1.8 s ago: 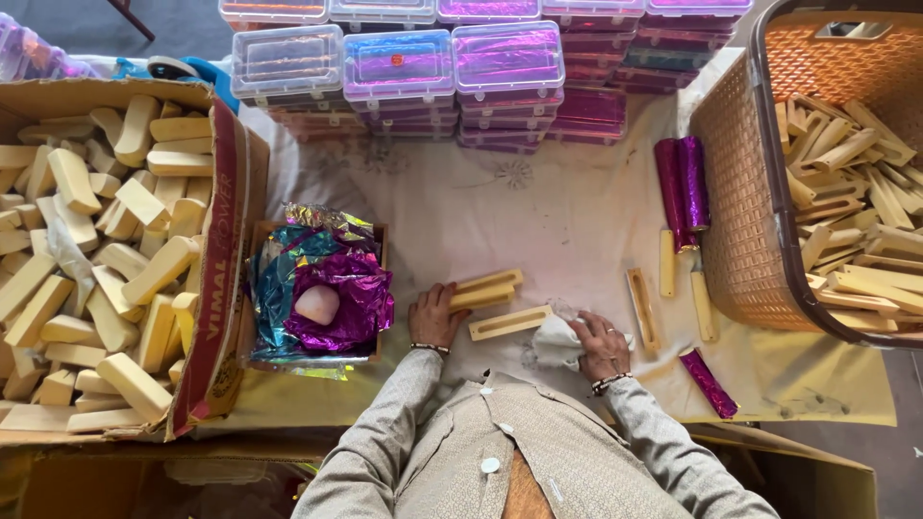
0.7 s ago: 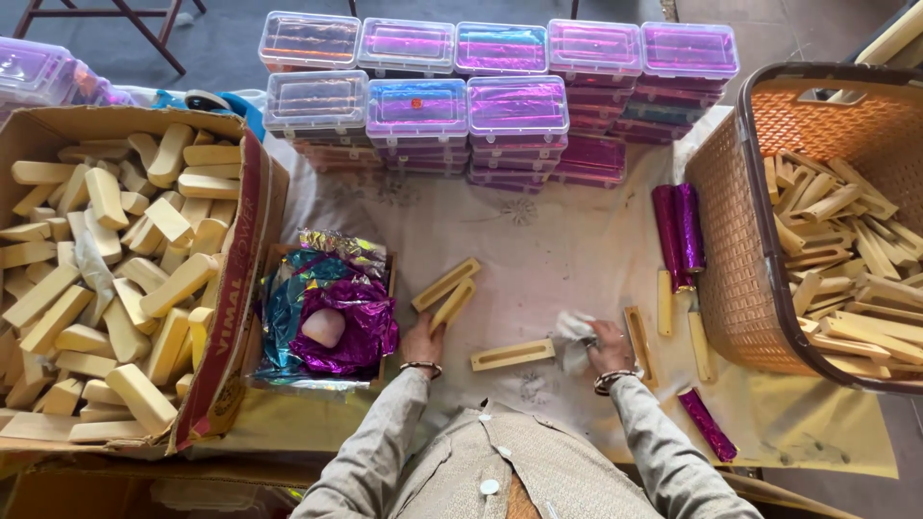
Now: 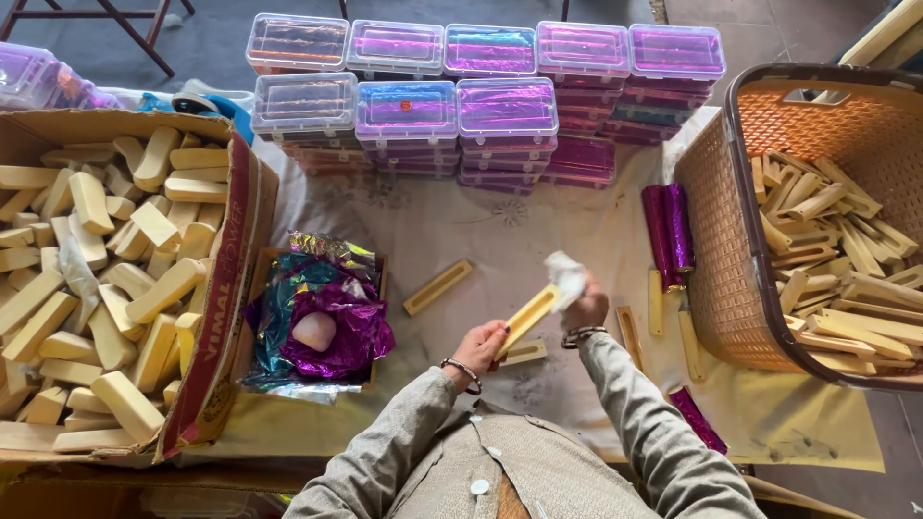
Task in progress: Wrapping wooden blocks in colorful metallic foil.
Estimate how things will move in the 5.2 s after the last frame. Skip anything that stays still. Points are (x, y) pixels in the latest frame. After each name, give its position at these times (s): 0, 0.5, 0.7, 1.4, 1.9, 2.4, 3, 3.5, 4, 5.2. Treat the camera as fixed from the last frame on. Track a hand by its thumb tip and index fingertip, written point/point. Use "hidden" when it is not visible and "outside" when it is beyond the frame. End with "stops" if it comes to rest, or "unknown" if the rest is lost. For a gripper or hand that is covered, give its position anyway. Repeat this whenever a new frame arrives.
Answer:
slotted wooden block: (437, 287) (437, 287) (437, 287) (466, 276) (529, 325) (541, 309) (497, 298) stops
slotted wooden block: (526, 319) (539, 313) (502, 296) (486, 275) (486, 275) (486, 275) (489, 272) (488, 279) hidden (454, 281)
white cloth rag: (565, 278) (580, 271) (587, 279) (561, 305) (547, 285) (544, 314) (556, 318) (556, 318) (508, 301) (595, 284)
left hand: (506, 328)/(514, 335) (522, 339)/(521, 317) (490, 320)/(487, 300) (456, 299)/(454, 301) (512, 338)/(519, 349) (528, 339)/(520, 317) (473, 299)/(466, 276) (478, 305)/(465, 290) (496, 307)/(503, 320) (457, 308)/(444, 293)
right hand: (554, 285)/(559, 280) (577, 268)/(570, 271) (578, 285)/(595, 281) (562, 321)/(566, 301) (546, 285)/(554, 286) (551, 284)/(541, 292) (562, 340)/(571, 315) (566, 337)/(570, 317) (523, 310)/(544, 296) (577, 310)/(602, 307)

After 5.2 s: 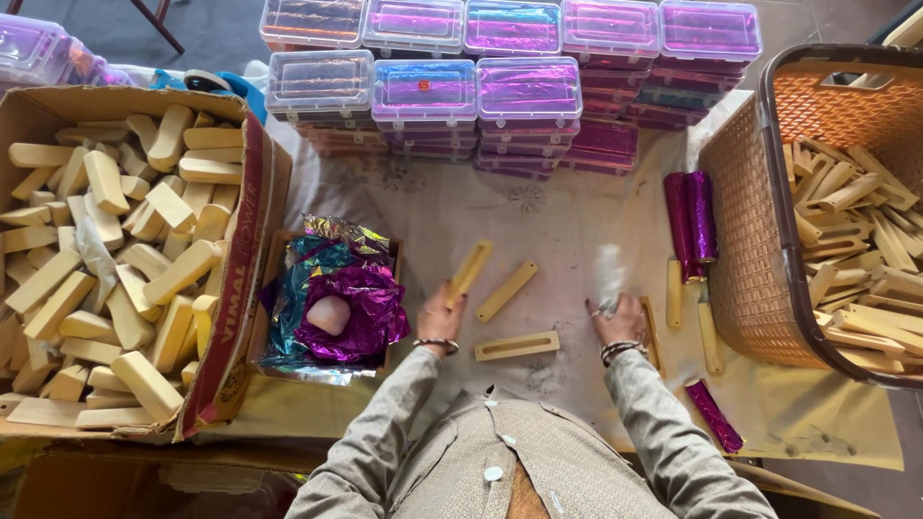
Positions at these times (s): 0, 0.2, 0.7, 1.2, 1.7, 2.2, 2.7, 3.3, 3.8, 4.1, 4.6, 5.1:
slotted wooden block: (506, 291) (506, 291) (509, 284) (537, 332) (461, 274) (452, 285) (452, 285) (452, 285) (462, 277) (498, 318) (493, 327) (504, 330)
slotted wooden block: (467, 272) (447, 257) (439, 264) (439, 264) (439, 264) (439, 264) (439, 264) (439, 264) (451, 261) (498, 300) (498, 304) (503, 309)
slotted wooden block: (516, 346) (516, 346) (516, 346) (516, 346) (516, 346) (509, 309) (527, 307) (647, 287) stops
slotted wooden block: (652, 336) (652, 336) (652, 336) (652, 336) (652, 336) (646, 305) hidden hidden (632, 294) stops
white cloth rag: (609, 277) (580, 304) (581, 305) (531, 293) (585, 315) (623, 315) (576, 305) (647, 309) (671, 330) (661, 341) stops
left hand: (468, 298)/(454, 283) (464, 295)/(450, 273) (503, 310)/(491, 302) (522, 345)/(519, 358) (472, 316)/(467, 292) (485, 334)/(484, 323) (504, 321)/(515, 331) (540, 337)/(541, 319) (457, 311)/(447, 277) (474, 340)/(482, 308) (462, 346)/(454, 319) (484, 334)/(465, 287)
right hand: (590, 303)/(615, 300) (583, 332)/(604, 304) (597, 326)/(605, 305) (549, 297)/(556, 299) (590, 331)/(598, 307) (628, 335)/(650, 320) (578, 323)/(584, 305) (660, 329)/(673, 314) (623, 312)/(652, 309) (601, 313)/(623, 305) (535, 318)/(527, 297) (548, 317)/(538, 310)

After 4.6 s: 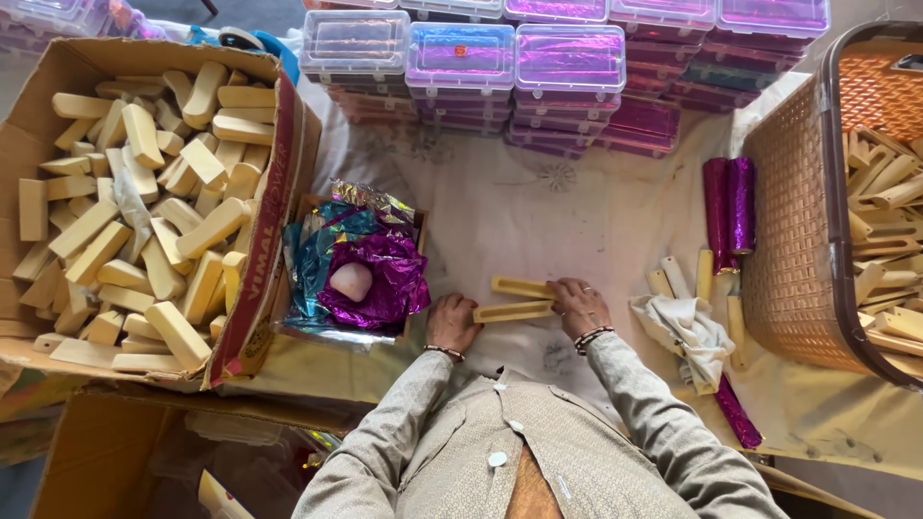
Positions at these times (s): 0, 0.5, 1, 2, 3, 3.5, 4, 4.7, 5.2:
slotted wooden block: (513, 311) (526, 315) (521, 320) (530, 301) (437, 323) stops
slotted wooden block: (522, 288) (530, 294) (524, 312) (532, 293) (440, 312) stops
purple and silver foil sheet: (378, 281) (378, 281) (378, 281) (378, 281) (387, 282) (381, 284) (396, 290) (399, 308) (420, 275)
left hand: (480, 328)/(474, 302) (504, 318)/(488, 269) (504, 324)/(496, 298) (505, 309)/(507, 276) (374, 293)/(346, 267) (368, 297)/(344, 266) (367, 292)/(336, 265) stops
right hand: (556, 306)/(550, 283) (570, 306)/(560, 297) (549, 321)/(549, 305) (551, 310)/(546, 283) (421, 305)/(411, 290) (404, 317)/(398, 293) (422, 308)/(423, 288) (424, 314)/(414, 286) (464, 264)/(458, 257)

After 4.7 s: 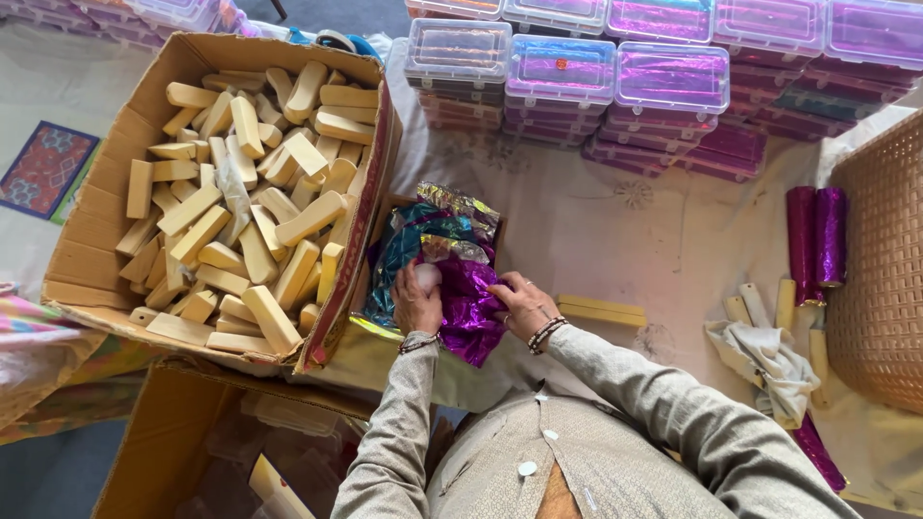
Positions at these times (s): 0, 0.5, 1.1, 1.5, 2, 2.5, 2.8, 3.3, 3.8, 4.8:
purple and silver foil sheet: (469, 307) (488, 277) (545, 254) (527, 280) (595, 264) (592, 269) (554, 256) (541, 277) stops
purple and silver foil sheet: hidden hidden hidden (524, 295) (455, 262) (466, 275) (454, 278) (450, 293) (448, 289) (460, 290)
pale pink stone: (424, 277) (423, 275) (426, 280) (412, 286) (412, 286) (412, 286) (412, 286) (409, 288) (414, 281) (449, 269)
left hand: (436, 289)/(413, 260) (435, 285)/(410, 260) (441, 281)/(427, 264) (525, 302)/(532, 295) (433, 283)/(428, 269) (466, 310)/(464, 290) (469, 319)/(466, 297) (422, 288)/(417, 272) (428, 294)/(402, 263) (465, 274)/(451, 254)
right hand: (496, 316)/(489, 287) (536, 269)/(530, 262) (576, 298)/(569, 286) (550, 310)/(542, 305) (618, 298)/(615, 295) (595, 313)/(604, 309) (564, 291)/(552, 255) (501, 302)/(474, 291) (503, 309)/(478, 293) (512, 324)/(482, 287)

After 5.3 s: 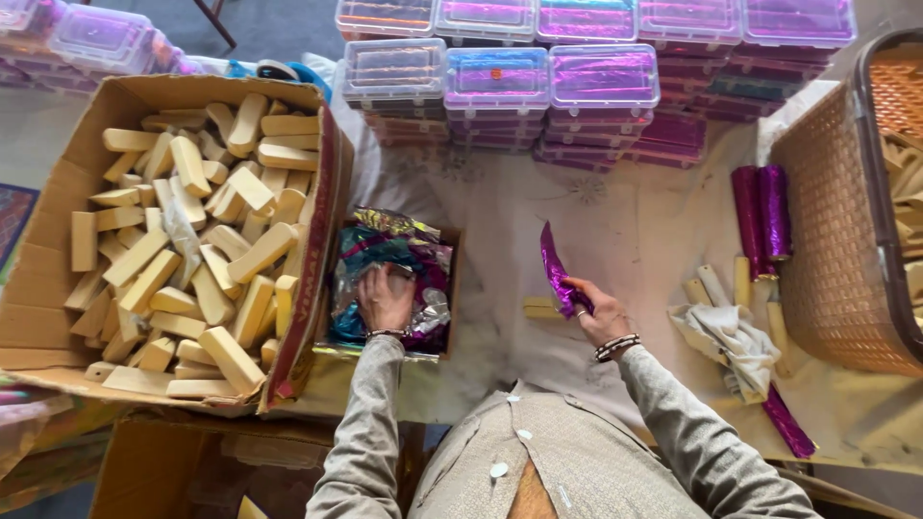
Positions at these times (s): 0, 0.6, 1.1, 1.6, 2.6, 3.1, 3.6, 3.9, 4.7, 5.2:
slotted wooden block: (542, 313) (542, 313) (647, 311) (682, 293) (668, 273) (640, 299) (631, 299) (621, 313) (655, 307) hidden
slotted wooden block: (542, 303) (542, 303) (650, 302) (686, 284) (672, 263) (642, 291) (632, 289) (621, 303) (655, 300) hidden
purple and silver foil sheet: (558, 271) (531, 288) (528, 262) (549, 293) (550, 283) (554, 282) (550, 281) (551, 282) (550, 274) (557, 275)
left hand: (411, 282)/(388, 265) (511, 304)/(514, 288) (514, 285)/(525, 265) (588, 354)/(581, 314) (563, 347)/(576, 327) (553, 356)/(553, 337) (540, 357)/(542, 333) (528, 348)/(529, 335) (524, 306)/(528, 302) (533, 288)/(534, 277)
right hand: (577, 305)/(566, 277) (553, 339)/(554, 307) (602, 328)/(612, 301) (595, 315)/(604, 289) (600, 293)/(613, 275) (589, 316)/(596, 291) (573, 314)/(575, 288) (590, 323)/(574, 298) (579, 322)/(582, 293) (585, 298)/(583, 290)

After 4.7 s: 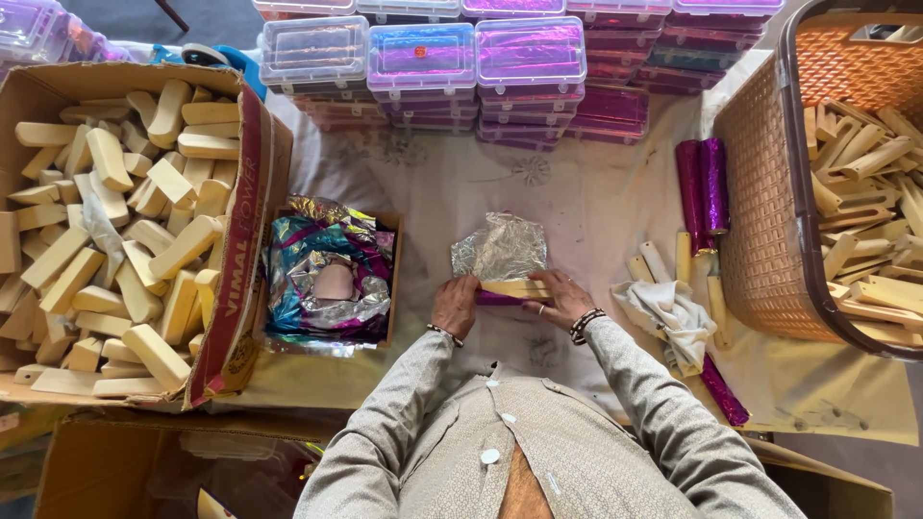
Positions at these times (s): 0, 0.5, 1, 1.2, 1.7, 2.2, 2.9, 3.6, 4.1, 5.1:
purple and silver foil sheet: (500, 259) (508, 260) (501, 258) (503, 258) (501, 256) (508, 267) (511, 277) (508, 277) (510, 287) (508, 298)
left hand: (472, 293)/(476, 288) (480, 274)/(480, 263) (485, 297)/(499, 275) (485, 295)/(499, 274) (492, 292)/(493, 278) (487, 284)/(489, 272) (487, 291)/(491, 280) (481, 298)/(487, 282) stops
right hand: (527, 306)/(531, 277) (536, 283)/(534, 274) (544, 270)/(547, 264) (568, 254)/(568, 247) (536, 280)/(526, 271) (532, 281)/(527, 275) (539, 287)/(530, 278) (536, 296)/(528, 278) (534, 293)/(530, 283) (536, 295)/(525, 287)

